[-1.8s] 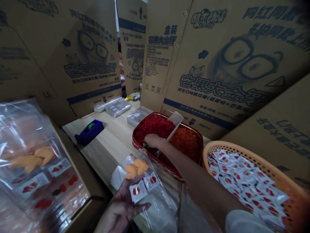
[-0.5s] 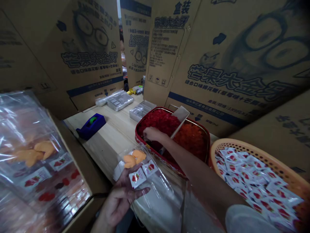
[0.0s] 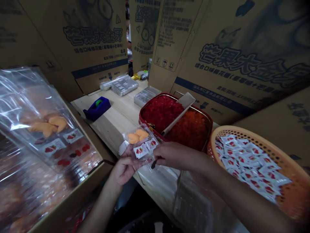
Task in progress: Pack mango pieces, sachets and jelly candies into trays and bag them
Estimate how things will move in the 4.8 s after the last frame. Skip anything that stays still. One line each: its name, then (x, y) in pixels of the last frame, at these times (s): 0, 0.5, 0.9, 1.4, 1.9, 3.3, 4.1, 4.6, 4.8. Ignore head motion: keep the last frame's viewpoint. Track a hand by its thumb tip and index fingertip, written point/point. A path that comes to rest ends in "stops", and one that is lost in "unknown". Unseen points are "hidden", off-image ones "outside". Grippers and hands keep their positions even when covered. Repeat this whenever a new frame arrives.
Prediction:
clear tray with mango pieces and sachets: (144, 149) (146, 151) (147, 148) (142, 138) (143, 139) (147, 152) (145, 152) (167, 174) (168, 176)
dark and red jelly candies: (154, 164) (157, 166) (157, 162) (154, 147) (155, 148) (159, 165) (158, 167) (182, 195) (180, 199)
red jelly candies: hidden hidden hidden hidden (158, 132) (149, 171) (148, 171) (166, 194) (165, 198)
red jelly candies: hidden hidden hidden hidden hidden (166, 157) (164, 159) (190, 186) (191, 191)
left hand: (136, 163)/(138, 142) (136, 164)/(136, 140) (137, 161)/(134, 136) (137, 151)/(130, 132) (138, 151)/(132, 133) (139, 166)/(136, 144) (138, 167)/(136, 144) (157, 189)/(157, 158) (156, 192)/(156, 159)
right hand: (158, 162)/(157, 163) (170, 116)/(168, 115) (163, 127)/(162, 120) (166, 120)/(162, 119) (159, 137)/(156, 135) (166, 126)/(163, 127) (161, 123)/(161, 122) (191, 183)/(185, 178) (203, 176)/(196, 168)

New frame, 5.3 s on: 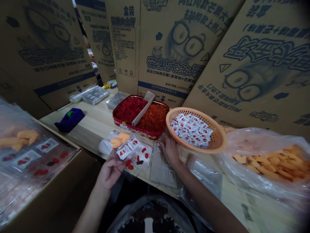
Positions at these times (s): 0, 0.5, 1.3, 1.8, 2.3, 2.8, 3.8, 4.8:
clear tray with mango pieces and sachets: (129, 149) (133, 154) (147, 164) (168, 158) (179, 157) (192, 140) (188, 121) (187, 125)
clear plastic tray lid: (165, 165) (165, 164) (148, 164) (168, 158) (179, 157) (191, 140) (188, 121) (187, 125)
clear plastic bag: hidden hidden hidden (127, 153) (130, 149) (138, 138) (152, 168) (154, 172)
dark and red jelly candies: (139, 161) (141, 168) (152, 182) (167, 176) (177, 175) (184, 155) (174, 130) (172, 132)
red jelly candies: (129, 164) (130, 169) (140, 180) (157, 170) (166, 167) (175, 144) (170, 118) (169, 120)
red jelly candies: (145, 153) (148, 161) (161, 176) (178, 177) (188, 178) (193, 162) (178, 138) (177, 141)
left hand: (121, 163)/(119, 142) (123, 165)/(125, 145) (138, 169)/(140, 153) (143, 142)/(145, 142) (138, 144)/(139, 145) (139, 134)/(139, 133) (154, 157)/(148, 157) (158, 163)/(153, 162)
right hand: (161, 142)/(163, 136) (159, 136)/(155, 135) (139, 134)/(141, 125) (174, 147)/(172, 144) (188, 147)/(186, 144) (202, 136)/(200, 132) (204, 122)/(202, 121) (203, 126)/(202, 123)

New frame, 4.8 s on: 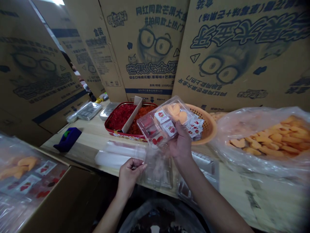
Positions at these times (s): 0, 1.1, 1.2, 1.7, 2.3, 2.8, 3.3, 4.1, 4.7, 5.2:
clear tray with mango pieces and sachets: (164, 122) (163, 121) (161, 123) (159, 122) (164, 121) (163, 121) (163, 120) (165, 121) (170, 121) (170, 123)
clear plastic tray lid: (164, 122) (163, 121) (161, 123) (159, 122) (164, 121) (163, 121) (163, 120) (165, 121) (170, 121) (170, 123)
clear plastic bag: (144, 175) (149, 176) (149, 176) (149, 176) (148, 173) (149, 174) (150, 174) (151, 175) (152, 174) (152, 177)
right hand: (177, 121)/(178, 118) (175, 124)/(179, 120) (174, 124)/(178, 120) (173, 125)/(175, 121) (178, 122)/(177, 118) (177, 122)/(179, 117) (177, 121)/(180, 115) (180, 123)/(181, 118) (184, 123)/(187, 120) (184, 126)/(188, 121)

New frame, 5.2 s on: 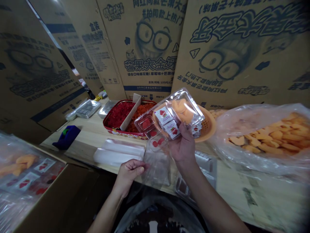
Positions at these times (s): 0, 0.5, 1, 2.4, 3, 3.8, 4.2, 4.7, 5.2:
clear tray with mango pieces and sachets: (168, 121) (159, 121) (160, 121) (161, 124) (157, 123) (157, 129) (160, 125) (156, 127) (156, 127)
clear plastic tray lid: (168, 121) (159, 121) (160, 121) (161, 124) (157, 123) (157, 129) (160, 125) (156, 127) (156, 127)
clear plastic bag: (150, 174) (150, 175) (149, 175) (147, 175) (148, 173) (144, 172) (143, 174) stops
dark and red jelly candies: (152, 133) (144, 135) (146, 135) (146, 135) (143, 135) (145, 139) (147, 134) (145, 136) (145, 138)
red jelly candies: (146, 123) (137, 126) (139, 125) (140, 127) (137, 127) (140, 130) (143, 124) (140, 128) (139, 129)
red jelly candies: (158, 142) (151, 145) (152, 144) (153, 145) (150, 144) (151, 148) (152, 143) (150, 145) (151, 147)
left hand: (144, 168)/(144, 165) (147, 168)/(147, 165) (145, 168)/(145, 164) (142, 165)/(142, 162) (142, 163)/(143, 161) (135, 162)/(138, 161) (134, 164)/(134, 161) (135, 166)/(135, 165) (139, 170)/(137, 169)
right hand: (182, 123)/(185, 118) (175, 124)/(177, 120) (175, 124)/(177, 119) (177, 127)/(179, 121) (174, 127)/(177, 121) (168, 132)/(171, 125) (171, 128)/(173, 122) (167, 129)/(170, 124) (167, 129)/(170, 124)

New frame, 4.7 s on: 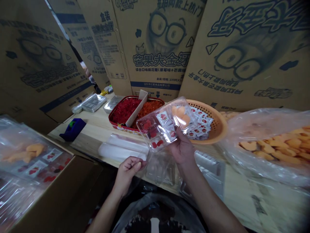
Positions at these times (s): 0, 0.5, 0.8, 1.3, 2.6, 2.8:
clear tray with mango pieces and sachets: (165, 126) (165, 125) (165, 126) (157, 129) (147, 148) (143, 154)
clear plastic tray lid: (165, 126) (165, 125) (165, 126) (157, 129) (147, 148) (143, 154)
clear plastic bag: (149, 172) (151, 173) (151, 172) (148, 170) (139, 168) (139, 166)
dark and red jelly candies: (152, 134) (152, 135) (152, 136) (144, 142) (143, 165) (141, 172)
red jelly candies: (147, 125) (146, 126) (146, 127) (139, 131) (134, 161) (131, 170)
red jelly candies: (157, 144) (158, 145) (158, 145) (152, 149) (153, 166) (151, 172)
left hand: (141, 163)/(141, 162) (144, 168)/(142, 166) (144, 169)/(142, 167) (141, 165)/(140, 162) (132, 149)/(134, 149) (129, 147)/(132, 146)
right hand: (176, 128)/(180, 123) (177, 128)/(180, 123) (177, 129)/(181, 123) (172, 133)/(176, 126) (156, 131)/(161, 119) (152, 132)/(152, 129)

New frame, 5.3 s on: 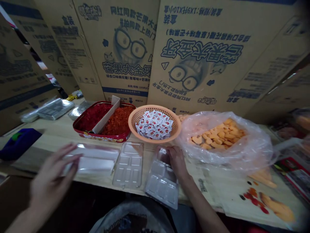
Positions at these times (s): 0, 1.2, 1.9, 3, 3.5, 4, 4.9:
clear compartment tray: (163, 177) (170, 168) (169, 172) (151, 171) (114, 170) (81, 160) (67, 146)
orange mango piece: hidden (196, 139) (175, 158) (148, 153) (117, 150) (79, 150) (58, 142)
orange mango piece: hidden hidden hidden hidden (124, 144) (88, 144) (65, 136)
right hand: (168, 151)/(164, 149) (196, 139)/(196, 137) (183, 149)/(180, 149) unknown

